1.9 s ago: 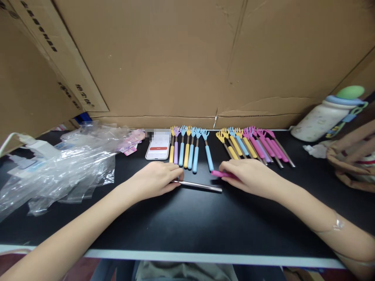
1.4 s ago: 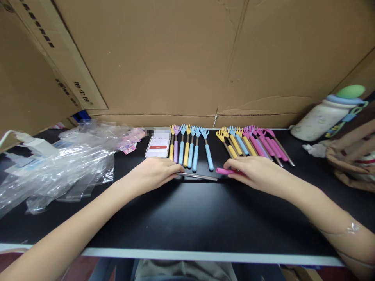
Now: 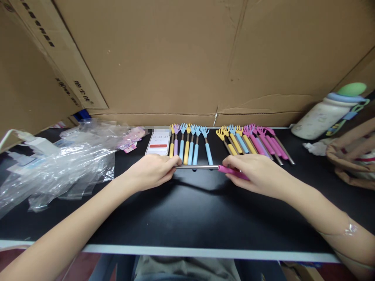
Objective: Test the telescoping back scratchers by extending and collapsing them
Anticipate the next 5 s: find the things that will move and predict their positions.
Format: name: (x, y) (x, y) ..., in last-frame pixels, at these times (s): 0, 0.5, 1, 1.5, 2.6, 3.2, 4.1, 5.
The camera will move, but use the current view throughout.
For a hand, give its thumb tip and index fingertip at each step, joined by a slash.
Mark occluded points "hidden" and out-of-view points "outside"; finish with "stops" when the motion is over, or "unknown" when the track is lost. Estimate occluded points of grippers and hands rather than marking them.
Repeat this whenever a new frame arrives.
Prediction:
metal back scratcher with pink claw: (186, 167) (186, 166) (186, 162) (188, 164) (191, 172) (188, 157) (188, 162) (188, 166)
pink handle sleeve: (234, 173) (234, 166) (233, 160) (228, 166) (226, 172) (239, 157) (238, 160) (231, 166)
left hand: (173, 168)/(175, 166) (172, 166)/(178, 164) (172, 164)/(177, 161) (173, 164)/(179, 161) (178, 174)/(184, 168) (172, 158)/(169, 157) (172, 162)/(169, 162) (173, 164)/(171, 165)
right hand: (228, 173)/(229, 170) (229, 168)/(229, 165) (228, 164)/(226, 160) (223, 165)/(219, 166) (218, 174)/(219, 171) (232, 162)/(232, 156) (233, 164)/(236, 162) (226, 169)/(229, 169)

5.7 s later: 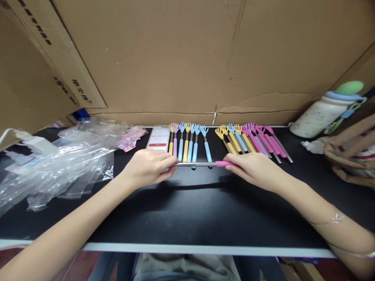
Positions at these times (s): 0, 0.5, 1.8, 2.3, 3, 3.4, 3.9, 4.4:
pink handle sleeve: (230, 164) (230, 164) (231, 162) (227, 164) (224, 160) (222, 161) (220, 165) (221, 167)
left hand: (173, 164)/(171, 164) (173, 164)/(171, 165) (176, 167)/(171, 170) (168, 160)/(163, 161) (167, 159)/(164, 159) (168, 161)/(163, 162) (168, 162)/(165, 163) (173, 165)/(171, 166)
right hand: (225, 166)/(230, 166) (226, 166)/(229, 166) (226, 167)/(223, 161) (224, 169)/(221, 163) (232, 163)/(236, 162) (228, 165)/(232, 164) (225, 168)/(230, 166) (224, 170)/(231, 172)

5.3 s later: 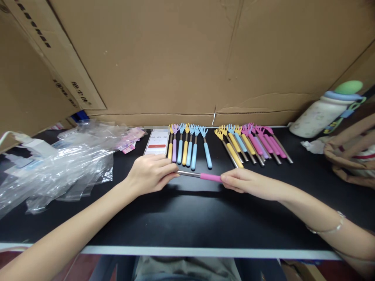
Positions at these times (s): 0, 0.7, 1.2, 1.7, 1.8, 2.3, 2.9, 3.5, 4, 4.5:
metal back scratcher with pink claw: (186, 173) (187, 173) (187, 176) (188, 176) (188, 176) (190, 175) (191, 181) (192, 169) (197, 173) (198, 175)
pink handle sleeve: (217, 178) (216, 174) (216, 177) (217, 178) (217, 178) (218, 176) (215, 183) (216, 173) (224, 173) (229, 173)
left hand: (178, 172)/(172, 171) (179, 172)/(172, 173) (180, 175)/(172, 177) (181, 175)/(173, 177) (181, 175)/(173, 177) (183, 177)/(179, 175) (185, 181)/(186, 178) (178, 170)/(182, 166) (182, 175)/(184, 168) (183, 177)/(185, 171)
right hand: (221, 179)/(236, 189) (218, 175)/(228, 182) (218, 180)/(229, 179) (218, 181)/(225, 178) (218, 181)/(224, 177) (219, 179)/(220, 176) (219, 185)/(201, 179) (224, 177)/(206, 169) (225, 175)/(212, 167) (227, 176)/(225, 171)

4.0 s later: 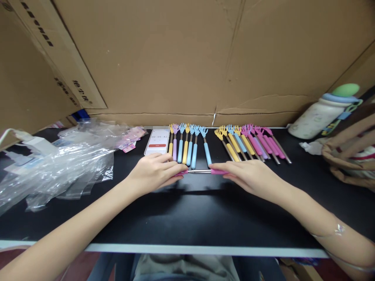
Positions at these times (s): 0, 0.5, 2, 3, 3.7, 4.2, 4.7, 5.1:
left hand: (182, 174)/(184, 167) (183, 176)/(185, 170) (178, 165)/(183, 161) (178, 168)/(184, 164) (182, 174)/(184, 173) (183, 174)/(184, 174) (184, 173)/(185, 171) (176, 170)/(172, 168)
right hand: (225, 174)/(212, 166) (227, 175)/(225, 171) (226, 174)/(232, 175) (225, 175)/(235, 180) (223, 179)/(233, 183) (223, 179)/(234, 179) (226, 178)/(232, 175) (226, 175)/(228, 173)

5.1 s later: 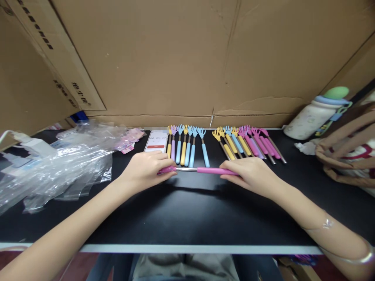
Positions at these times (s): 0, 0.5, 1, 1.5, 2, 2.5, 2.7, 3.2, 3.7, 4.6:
metal back scratcher with pink claw: (188, 169) (191, 165) (194, 167) (194, 170) (192, 171) (193, 171) (193, 171) (194, 171) (192, 174) (193, 179)
pink handle sleeve: (217, 171) (221, 166) (224, 166) (224, 169) (222, 170) (223, 170) (223, 170) (223, 170) (220, 173) (220, 176)
left hand: (174, 170)/(170, 168) (171, 166)/(165, 163) (175, 169)/(171, 168) (175, 172)/(174, 172) (176, 171)/(175, 170) (179, 173)/(180, 171) (180, 174)/(179, 172) (179, 174)/(179, 172) (181, 176)/(180, 175) (185, 181)/(183, 181)

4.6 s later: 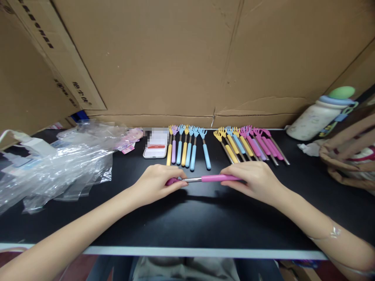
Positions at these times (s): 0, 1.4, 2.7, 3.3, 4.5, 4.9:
metal back scratcher with pink claw: (194, 180) (193, 182) (192, 176) (192, 164) (196, 148) (194, 149)
pink handle sleeve: (221, 178) (221, 180) (220, 175) (231, 163) (260, 149) (255, 151)
left hand: (185, 183)/(183, 183) (185, 185)/(182, 186) (179, 176)/(176, 177) (171, 165)/(165, 165) (147, 148)/(141, 149) (147, 147)/(137, 148)
right hand: (224, 181)/(223, 176) (222, 184)/(222, 181) (222, 179)/(226, 176) (236, 167)/(239, 165) (249, 152)/(257, 153) (244, 153)/(254, 155)

